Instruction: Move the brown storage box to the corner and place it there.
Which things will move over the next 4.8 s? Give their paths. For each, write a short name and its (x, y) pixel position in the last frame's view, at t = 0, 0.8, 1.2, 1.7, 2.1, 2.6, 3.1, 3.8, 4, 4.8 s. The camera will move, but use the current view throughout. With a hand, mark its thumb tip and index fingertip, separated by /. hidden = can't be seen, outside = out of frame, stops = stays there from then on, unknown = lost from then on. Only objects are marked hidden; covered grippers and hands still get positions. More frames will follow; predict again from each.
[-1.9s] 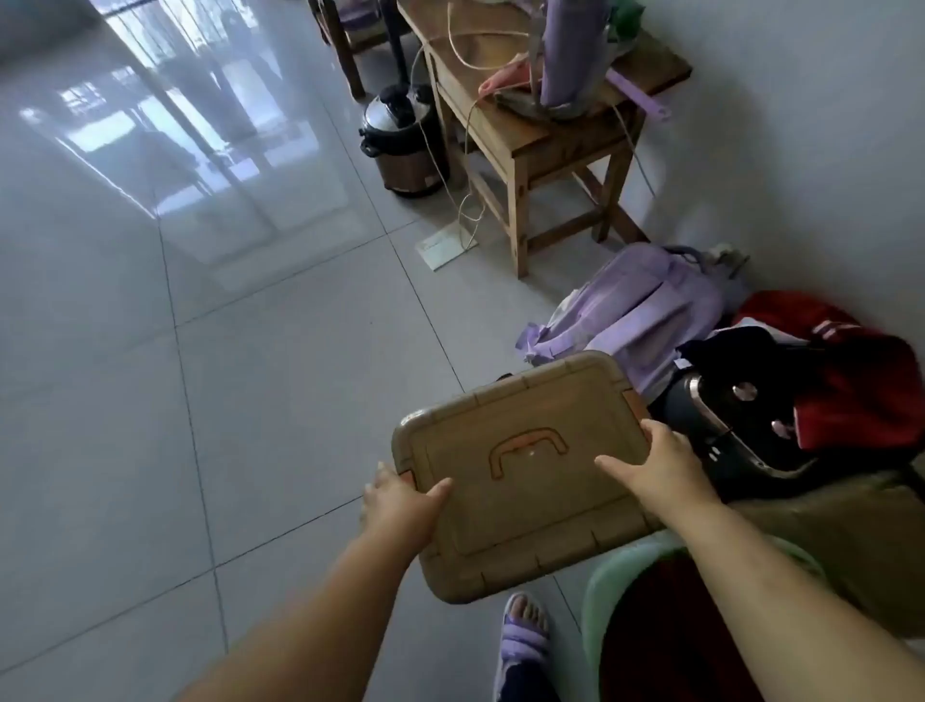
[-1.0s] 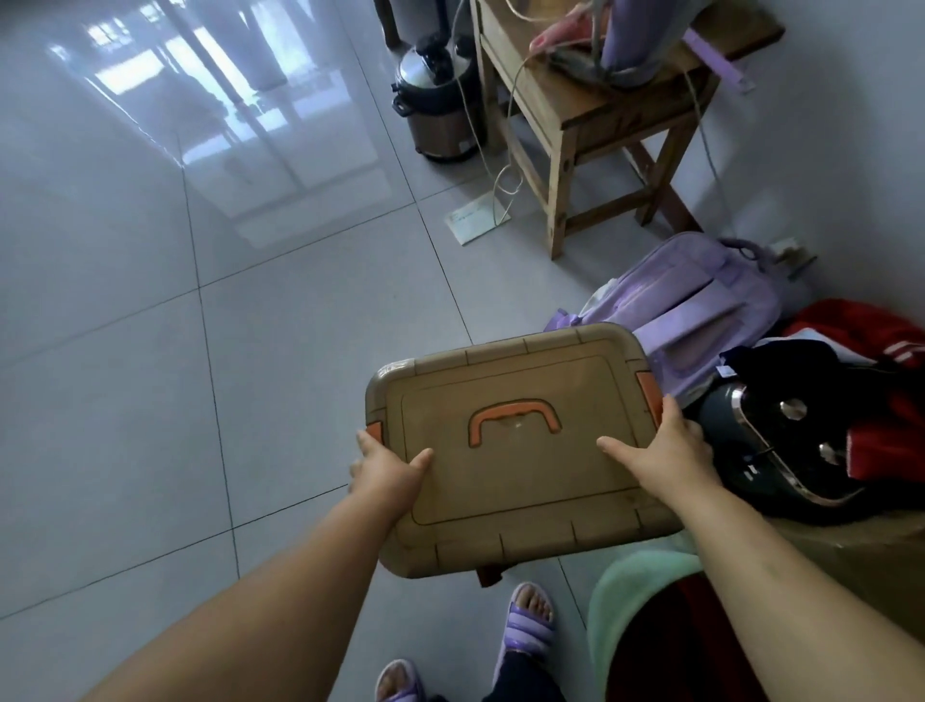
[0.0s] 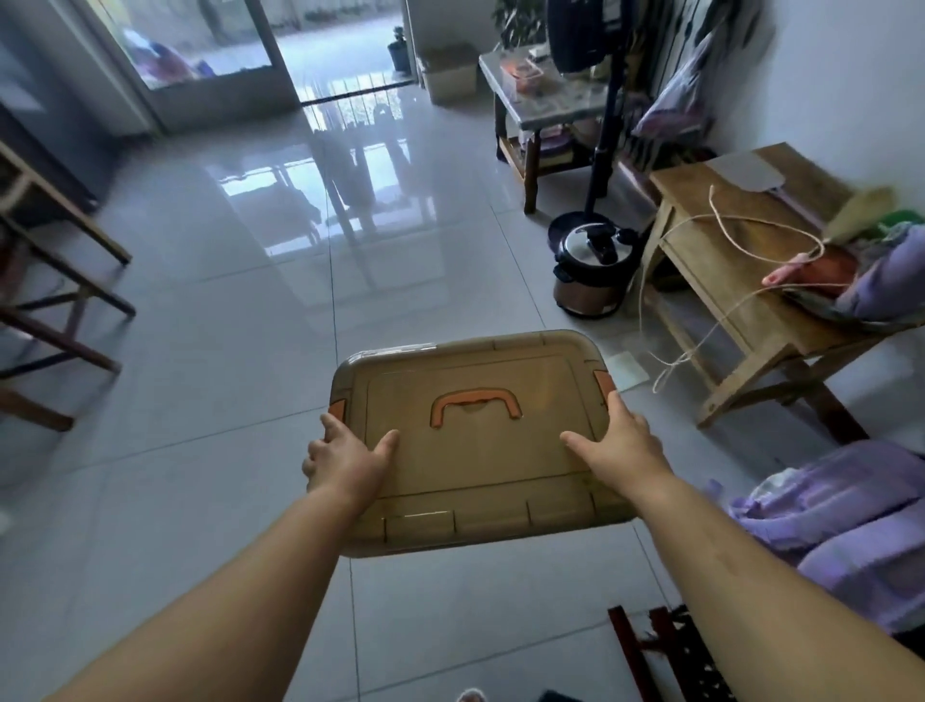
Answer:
brown-lidded storage box: (478, 440) (355, 143) (348, 53) (363, 0) outside outside outside outside outside (443, 0)
left hand: (392, 429)/(318, 411) (310, 171)/(262, 169) (311, 77)/(274, 74) (331, 24)/(300, 23) outside/(310, 0) outside outside outside (416, 1)/(415, 6) (423, 12)/(419, 18)
right hand: (562, 430)/(610, 387) (412, 147)/(444, 126) (398, 60)/(428, 47) (403, 8)/outside outside outside outside outside outside (464, 12)/(474, 4)

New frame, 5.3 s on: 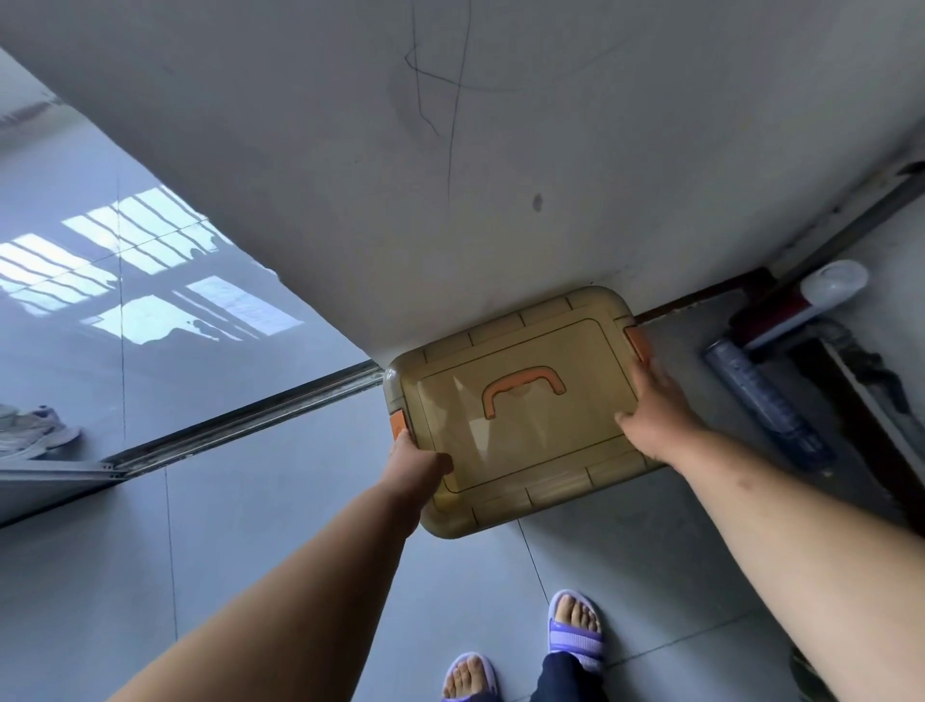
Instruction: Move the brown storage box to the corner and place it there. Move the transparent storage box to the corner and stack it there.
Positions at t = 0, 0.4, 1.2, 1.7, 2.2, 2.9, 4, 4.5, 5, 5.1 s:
left hand: (451, 468)/(434, 434) (421, 450)/(387, 433) outside unknown
right hand: (616, 411)/(633, 353) (605, 397)/(613, 369) (198, 527)/(215, 520) unknown

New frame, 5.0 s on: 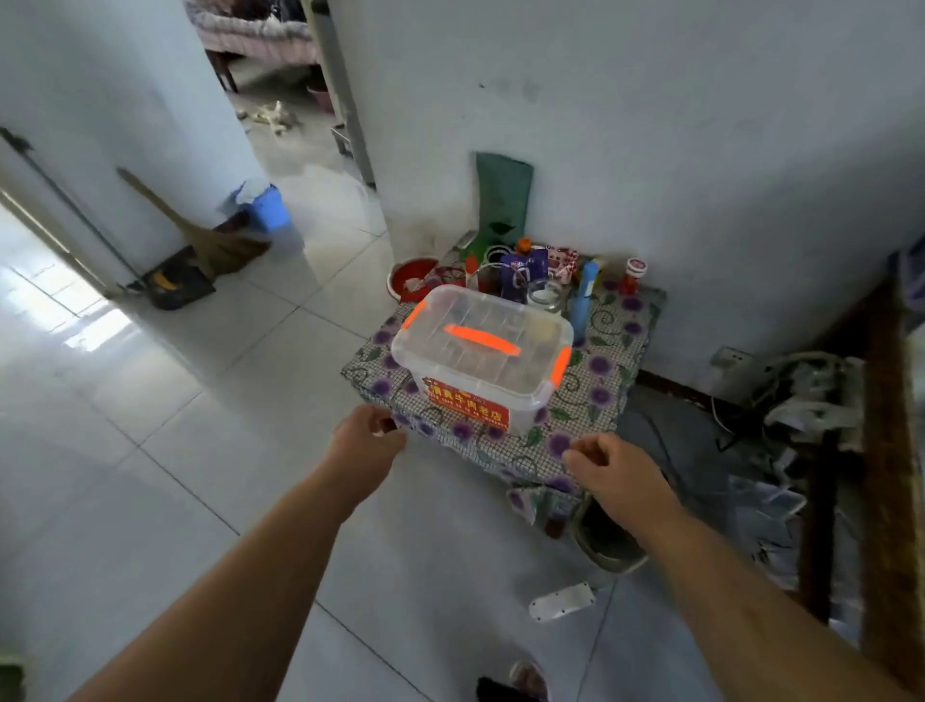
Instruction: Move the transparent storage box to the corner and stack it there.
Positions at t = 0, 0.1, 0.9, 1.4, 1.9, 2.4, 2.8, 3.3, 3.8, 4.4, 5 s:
transparent storage box with orange handle: (483, 355) (483, 355) (485, 356) (505, 362) (604, 552) outside hidden hidden hidden hidden hidden
left hand: (401, 430)/(392, 414) (403, 390)/(389, 375) (436, 327)/(419, 324) (461, 324)/(444, 317) (551, 463)/(524, 420) outside outside unknown
right hand: (564, 453)/(571, 454) (548, 415)/(560, 415) (524, 386)/(555, 382) (547, 418)/(595, 407) outside unknown

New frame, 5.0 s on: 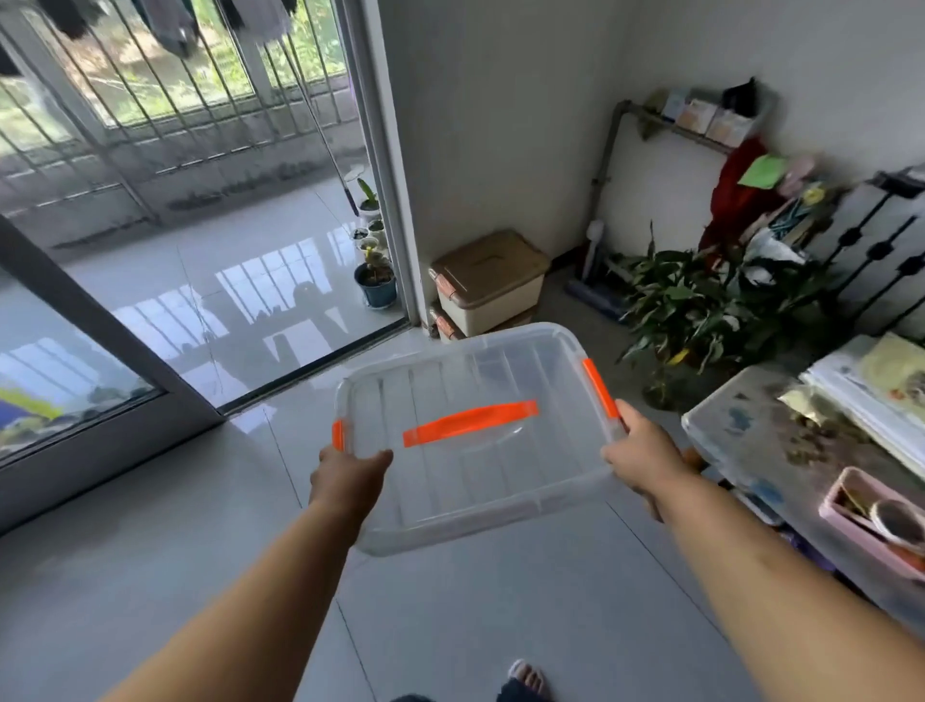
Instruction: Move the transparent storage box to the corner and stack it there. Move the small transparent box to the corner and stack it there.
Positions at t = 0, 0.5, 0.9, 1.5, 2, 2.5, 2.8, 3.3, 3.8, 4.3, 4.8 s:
transparent storage box with orange handle: (474, 436) (496, 273) (502, 213) (497, 202) (494, 213) (493, 216) (493, 214) (498, 213) (498, 213) hidden hidden
left hand: (391, 446)/(355, 445) (438, 278)/(414, 293) (457, 218)/(447, 227) (466, 212)/(453, 221) (465, 224)/(451, 230) (472, 225)/(442, 237) (471, 223)/(443, 233) (450, 208)/(422, 221) (379, 248)/(352, 270) (220, 455)/(188, 500) outside
right hand: (613, 431)/(596, 405) (590, 264)/(587, 246) (576, 207)/(574, 195) (550, 187)/(541, 186) (546, 202)/(536, 197) (545, 210)/(543, 194) (547, 210)/(543, 195) (513, 192)/(508, 186) (441, 202)/(430, 202) (281, 321)/(263, 324) outside

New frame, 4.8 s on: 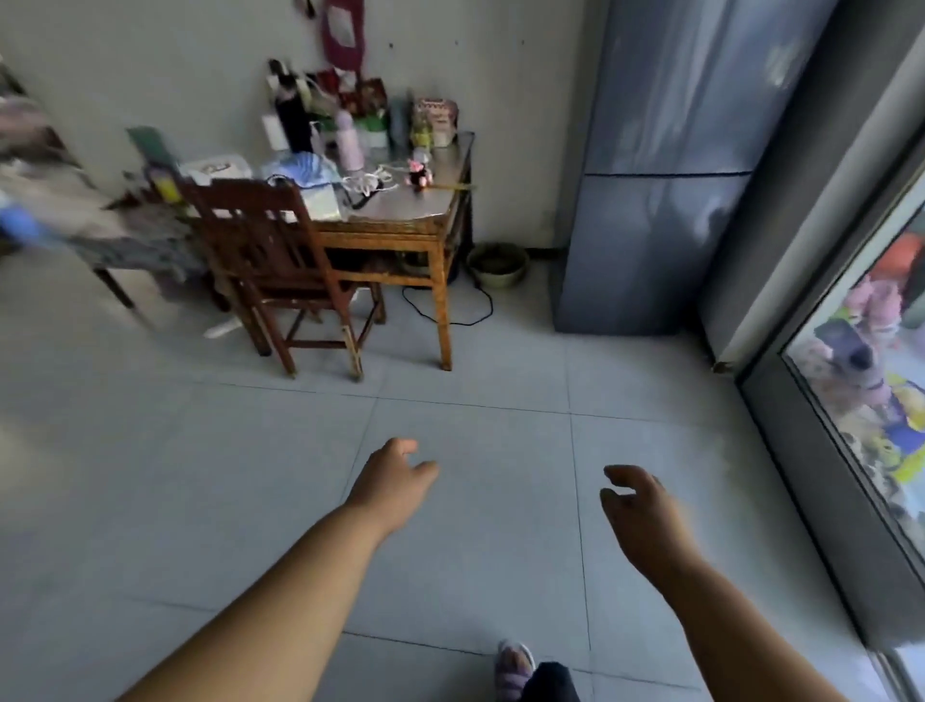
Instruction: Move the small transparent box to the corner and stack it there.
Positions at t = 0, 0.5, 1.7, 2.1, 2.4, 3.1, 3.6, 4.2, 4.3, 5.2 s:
small transparent box with red label: (215, 169) (215, 169) (215, 169) (215, 169) (212, 170) (225, 143) (259, 115) (305, 192) (318, 219) outside
left hand: (431, 461)/(412, 440) (304, 332)/(288, 333) (121, 204)/(120, 210) (148, 163)/(152, 179) (182, 170)/(180, 179) (196, 135)/(200, 142) (227, 101)/(235, 108) (290, 156)/(287, 161) (304, 180)/(305, 186) (660, 637)/(663, 655)
right hand: (604, 493)/(602, 473) (429, 314)/(425, 307) (191, 197)/(193, 199) (191, 146)/(206, 141) (221, 158)/(249, 161) (236, 137)/(239, 141) (262, 116)/(272, 118) (274, 208)/(292, 216) (277, 238)/(296, 250) outside

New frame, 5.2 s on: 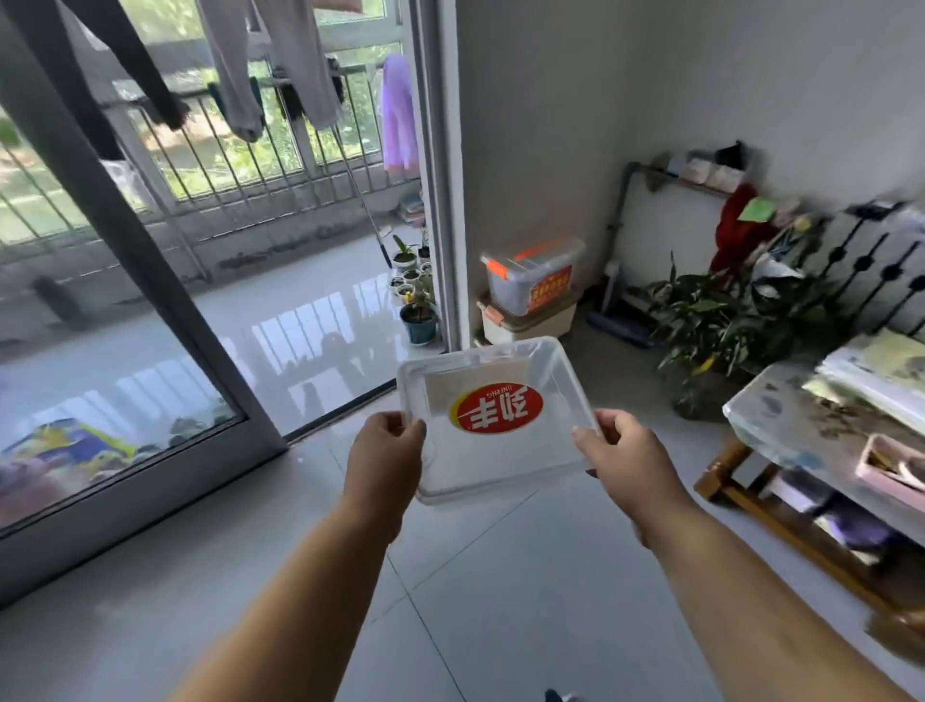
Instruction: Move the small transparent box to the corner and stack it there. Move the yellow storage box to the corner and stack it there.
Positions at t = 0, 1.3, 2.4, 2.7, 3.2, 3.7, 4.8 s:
small transparent box with red label: (497, 415) (545, 216) (535, 222) (536, 223) (536, 223) hidden hidden
left hand: (418, 421)/(423, 422) (521, 210)/(524, 213) (537, 219)/(516, 220) (517, 220)/(496, 228) (471, 275)/(457, 291) (515, 509)/(519, 507) unknown
right hand: (575, 423)/(580, 412) (583, 209)/(581, 205) (563, 214)/(559, 199) (551, 205)/(547, 202) (495, 229)/(489, 236) (456, 392)/(452, 403) unknown

